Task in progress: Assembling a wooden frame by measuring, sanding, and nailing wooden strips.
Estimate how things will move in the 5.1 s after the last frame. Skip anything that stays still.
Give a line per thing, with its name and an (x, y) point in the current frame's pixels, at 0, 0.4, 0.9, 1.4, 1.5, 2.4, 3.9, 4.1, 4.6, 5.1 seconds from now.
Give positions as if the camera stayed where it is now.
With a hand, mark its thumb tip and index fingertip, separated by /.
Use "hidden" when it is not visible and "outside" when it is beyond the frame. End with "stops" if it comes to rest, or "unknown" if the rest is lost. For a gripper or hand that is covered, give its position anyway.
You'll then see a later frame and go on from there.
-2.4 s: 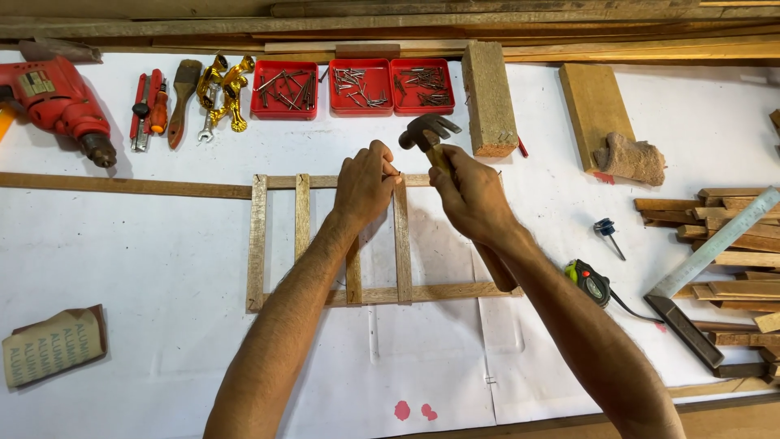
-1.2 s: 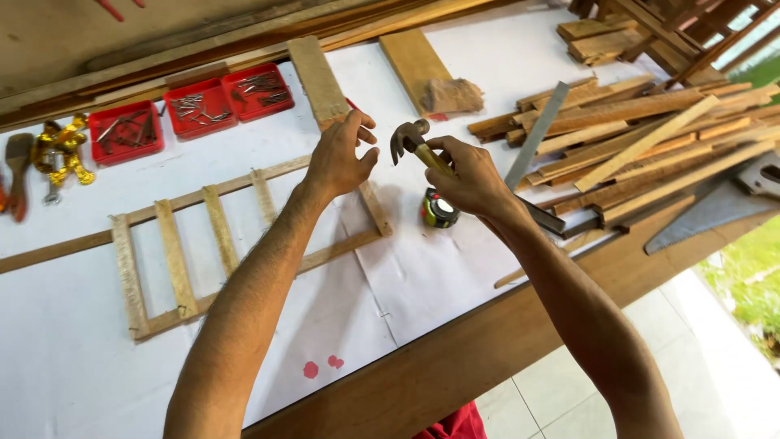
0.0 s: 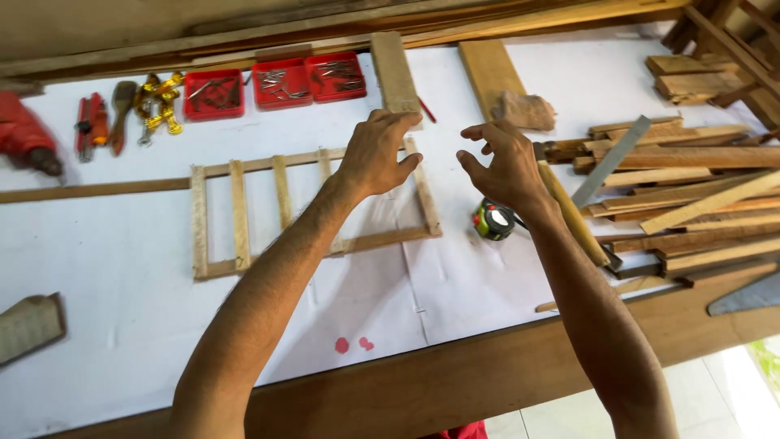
black and neon-green tape measure: (494, 219) (494, 219) (494, 219) (494, 219) (494, 219) (494, 219) (365, 235) (366, 236) (366, 239) (367, 245)
left hand: (420, 160)/(417, 117) (336, 233)/(317, 184) (335, 261)/(319, 211) (336, 258)/(319, 212) (335, 258)/(319, 212) (435, 243)/(423, 206) (298, 247)/(288, 244) (300, 246)/(288, 244) (299, 248)/(287, 247) (292, 252)/(282, 252)
right hand: (460, 156)/(464, 134) (345, 200)/(350, 185) (329, 214)/(339, 200) (330, 214)/(340, 200) (329, 215)/(340, 201) (438, 208)/(444, 186) (364, 253)/(355, 234) (363, 255)/(356, 233) (360, 258)/(354, 236) (348, 265)/(352, 239)

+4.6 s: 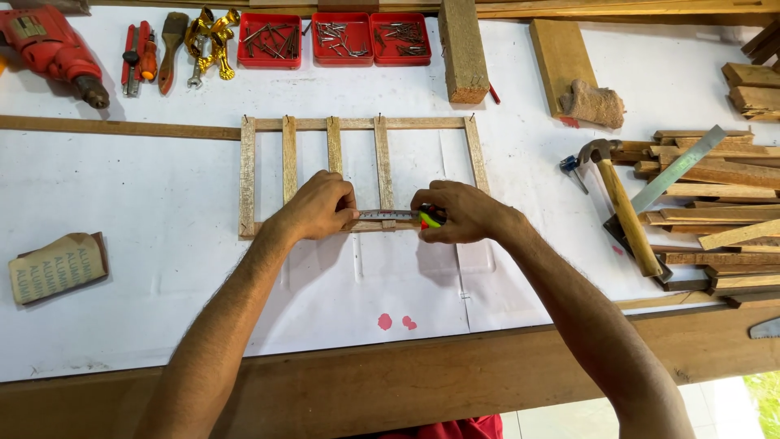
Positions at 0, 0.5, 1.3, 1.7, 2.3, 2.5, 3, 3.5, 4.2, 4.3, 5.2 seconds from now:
black and neon-green tape measure: (430, 217) (440, 223) (186, 303) (146, 286) (151, 292) stops
steel try square with black handle: (665, 179) (665, 179) (665, 179) (665, 179) (665, 179) (665, 179) (665, 179) (665, 179) (649, 179) (651, 179) (749, 154)
left hand: (358, 217)/(345, 215) (359, 222)/(349, 220) (164, 331)/(151, 311) (119, 307)/(116, 284) (161, 232)/(153, 214) (215, 223)/(210, 206) (407, 214)/(407, 196) (602, 211)/(616, 181) (639, 207)/(631, 192) (640, 207)/(632, 192) (742, 169)/(735, 164)
right hand: (424, 237)/(418, 212) (420, 243)/(424, 216) (163, 347)/(169, 298) (138, 318)/(121, 279) (183, 252)/(179, 212) (258, 244)/(264, 207) (458, 249)/(469, 193) (632, 209)/(645, 198) (650, 219)/(665, 203) (650, 219)/(667, 202) (692, 203)/(771, 186)

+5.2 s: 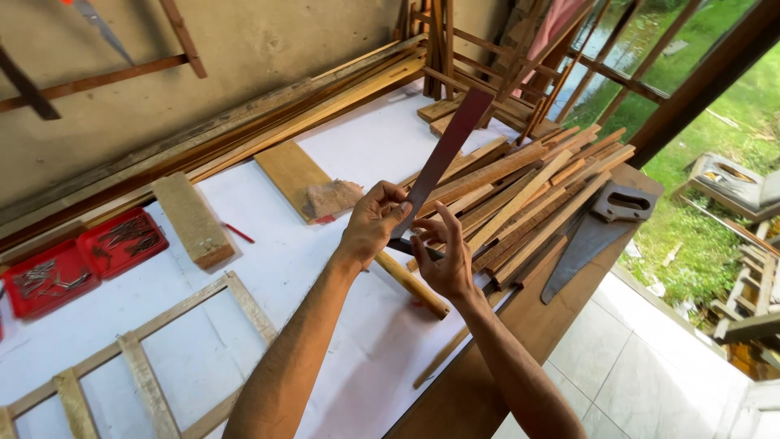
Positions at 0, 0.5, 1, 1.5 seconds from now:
steel try square with black handle: (433, 174) (294, 186) (81, 390) (100, 380)
left hand: (411, 204)/(407, 202) (269, 242)/(261, 238) outside (13, 421)/(36, 398)
right hand: (412, 240)/(437, 204) (292, 319)/(291, 284) outside outside

